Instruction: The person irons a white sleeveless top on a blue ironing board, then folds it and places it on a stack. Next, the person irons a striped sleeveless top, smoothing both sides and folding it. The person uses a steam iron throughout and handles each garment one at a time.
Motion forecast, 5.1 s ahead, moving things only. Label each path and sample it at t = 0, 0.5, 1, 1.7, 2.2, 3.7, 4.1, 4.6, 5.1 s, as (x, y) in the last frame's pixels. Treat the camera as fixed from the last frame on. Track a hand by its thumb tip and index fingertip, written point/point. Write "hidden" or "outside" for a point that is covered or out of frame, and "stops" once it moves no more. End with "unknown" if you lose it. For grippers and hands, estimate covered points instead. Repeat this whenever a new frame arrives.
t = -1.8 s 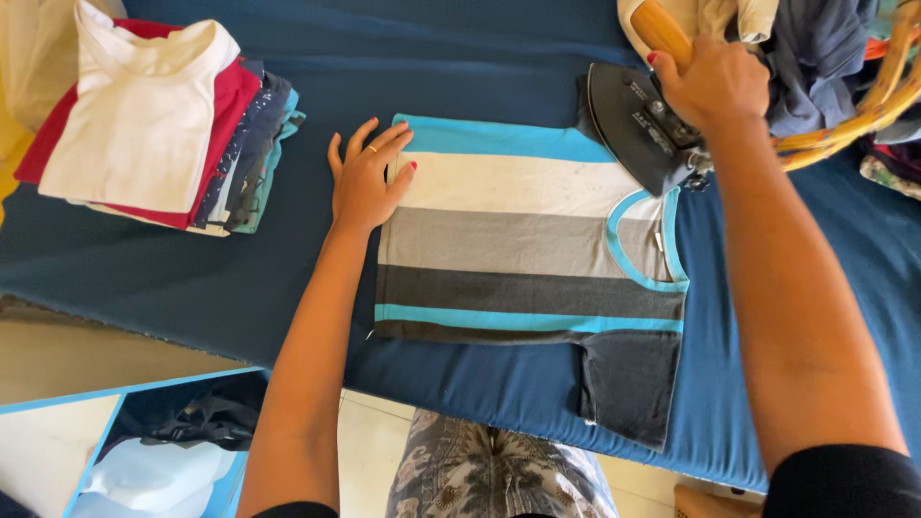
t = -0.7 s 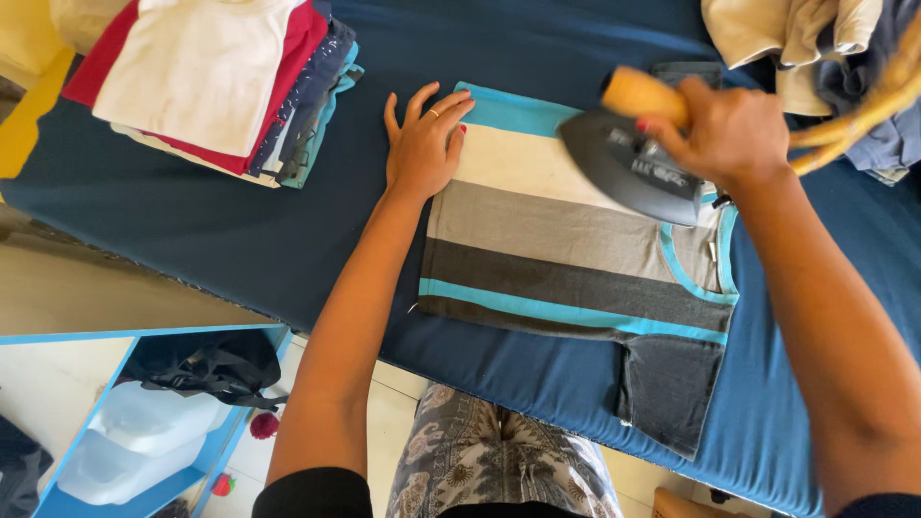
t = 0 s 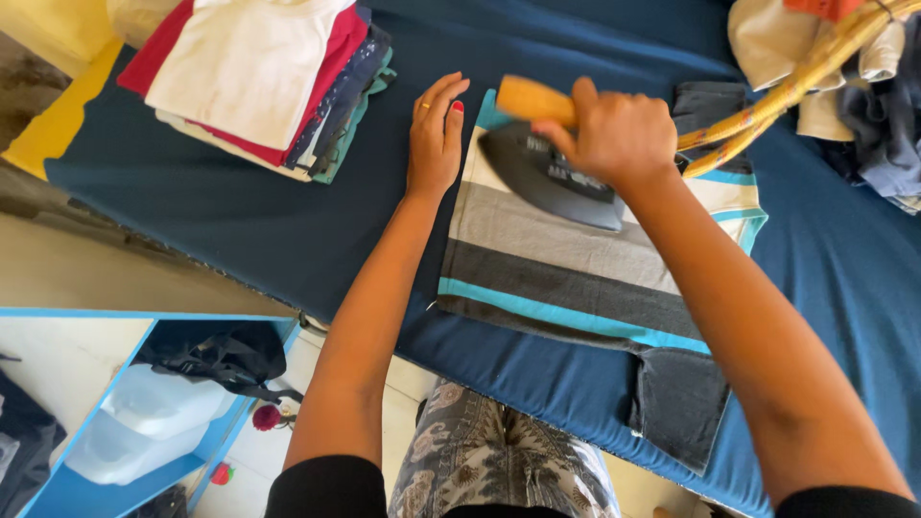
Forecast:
steam iron with wooden handle: (561, 163) (566, 204) (677, 236) (600, 226) (557, 284) (758, 342) (739, 314) (749, 253) (714, 218)
left hand: (457, 103)/(466, 80) (479, 134)/(500, 111) (482, 131)/(498, 117) (451, 221)/(430, 238) (453, 214)/(427, 232) (454, 230)/(460, 216) (515, 185)/(515, 141) (486, 184)/(489, 136) (481, 178)/(487, 137)
right hand: (535, 126)/(590, 110) (537, 170)/(581, 149) (678, 207)/(729, 192) (582, 184)/(640, 175) (523, 263)/(571, 227) (778, 320)/(842, 345) (767, 285)/(825, 313) (781, 220)/(833, 241) (740, 186)/(788, 198)

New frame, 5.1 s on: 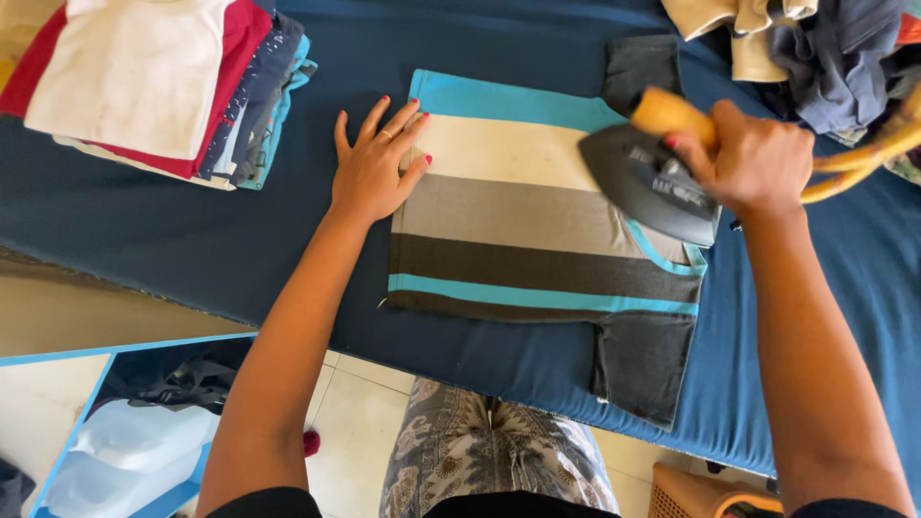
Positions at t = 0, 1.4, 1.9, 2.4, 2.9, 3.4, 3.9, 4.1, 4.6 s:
steam iron with wooden handle: (659, 173) (491, 118) (509, 244) (488, 233) (691, 277) (702, 347) (705, 257) (717, 212) (721, 213)
left hand: (424, 161)/(425, 119) (395, 132)/(399, 87) (407, 133)/(414, 89) (389, 125)/(390, 85) (440, 196)/(426, 131) (494, 154)/(472, 89) (577, 196)/(561, 131) stops
right hand: (679, 136)/(727, 142) (459, 58)/(517, 42) (501, 249)/(536, 204) (449, 210)/(502, 171) (694, 243)/(759, 241) (734, 371)/(767, 344) (728, 221)/(794, 246) (747, 170)/(803, 184) (748, 182)/(804, 195)

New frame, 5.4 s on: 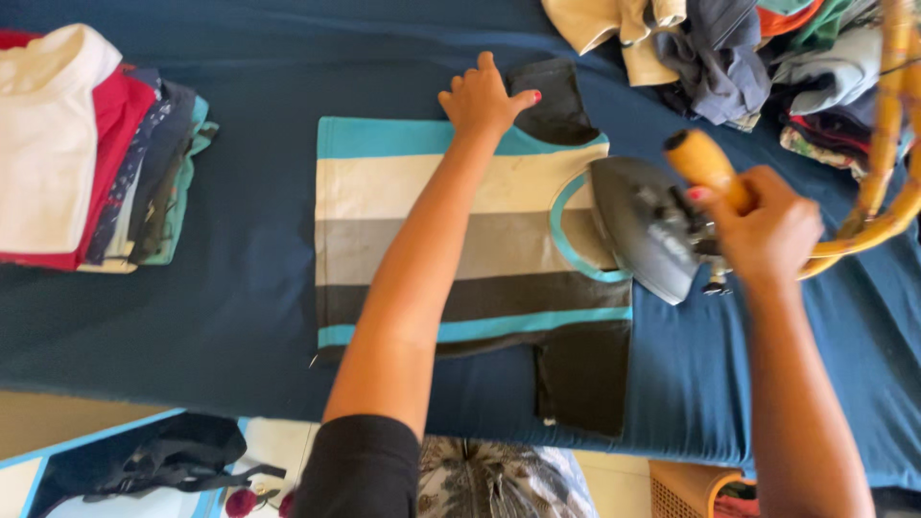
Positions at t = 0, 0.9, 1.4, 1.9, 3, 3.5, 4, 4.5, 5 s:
steam iron with wooden handle: (652, 220) (580, 134) (566, 109) (575, 130) (450, 186) (381, 180) (363, 222) (371, 264) (528, 304)
left hand: (537, 95)/(489, 59) (536, 55)/(525, 53) (439, 231)/(438, 176) (352, 203)/(337, 162) (338, 187)/(321, 153) (339, 181)/(312, 141) (308, 166)/(275, 119) (294, 155)/(298, 120) (358, 225)/(329, 178)
right hand: (693, 194)/(735, 195) (593, 106)/(635, 111) (573, 75)/(613, 68) (595, 93)/(627, 86) (486, 149)/(520, 120) (405, 133)/(444, 104) (391, 177)/(421, 141) (403, 198)/(418, 167) (574, 240)/(583, 212)

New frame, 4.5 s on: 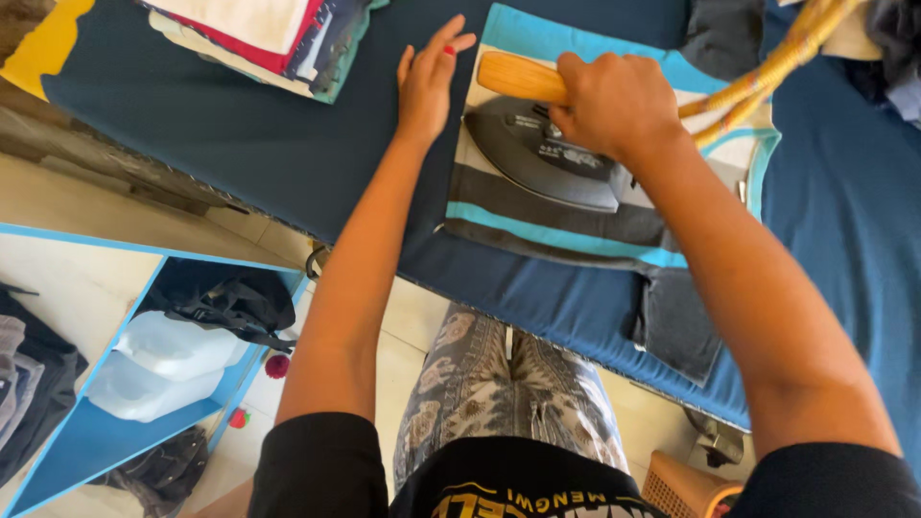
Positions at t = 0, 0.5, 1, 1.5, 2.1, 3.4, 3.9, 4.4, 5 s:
steam iron with wooden handle: (548, 144) (660, 223) (754, 301) (727, 315) (767, 214) (865, 235) stops
striped blue, white and grey shirt: (604, 176) (604, 176) (604, 176) (604, 176) (604, 176) (604, 176) (615, 114) outside (683, 117)
left hand: (456, 42)/(468, 8) (490, 131)/(476, 77) (481, 125)/(483, 83) (626, 163)/(607, 97) (499, 95)/(494, 43) (483, 59)/outside outside unknown
right hand: (550, 110)/(578, 82) (704, 200)/(726, 173) (819, 314)/(813, 286) (786, 303)/(804, 308) (844, 194)/(865, 193) (890, 188)/outside (799, 9)/(808, 12) outside (726, 229)/(767, 193)

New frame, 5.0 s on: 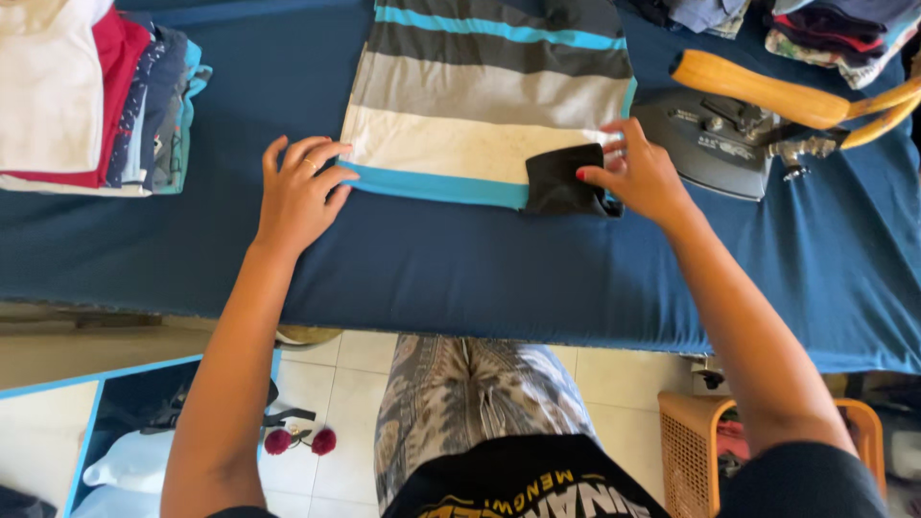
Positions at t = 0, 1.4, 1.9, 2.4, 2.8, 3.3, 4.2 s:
steam iron with wooden handle: (714, 135) (714, 135) (714, 135) (714, 135) (701, 140) (598, 94) (586, 52)
striped blue, white and grey shirt: (492, 95) (480, 142) (466, 135) stops
left hand: (347, 187)/(351, 177) (369, 25)/(348, 11) unknown
right hand: (587, 175)/(608, 132) (594, 218)/(635, 181) (584, 268)/(626, 225) (621, 289)/(643, 243) (719, 114)/(765, 104) (611, 47)/(643, 45) (602, 15)/(627, 3)

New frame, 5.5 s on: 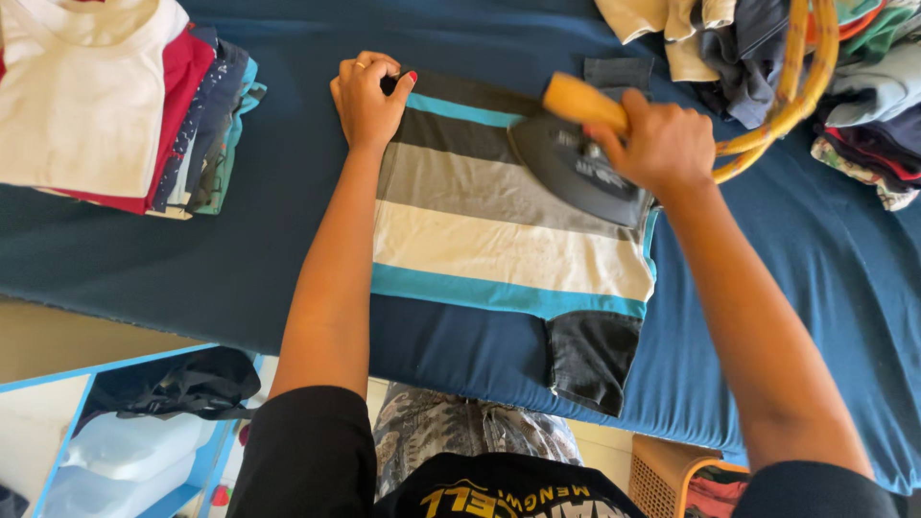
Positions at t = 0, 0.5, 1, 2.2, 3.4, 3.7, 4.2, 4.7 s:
steam iron with wooden handle: (584, 158) (538, 141) (501, 124) (459, 153) (432, 229) (493, 263) (643, 207) (630, 260)
left hand: (412, 72)/(398, 76) (414, 62)/(401, 75) (380, 163)/(357, 181) (383, 195)/(369, 210) (356, 261)/(341, 273) (352, 268)/(338, 280) (366, 267)/(358, 246) (461, 178)/(448, 122)
right hand: (589, 132)/(634, 122) (537, 103)/(585, 100) (490, 82)/(537, 75) (442, 125)/(476, 102) (404, 213)/(442, 180) (480, 248)/(511, 215) (661, 175)/(706, 168) (647, 240)/(688, 229)

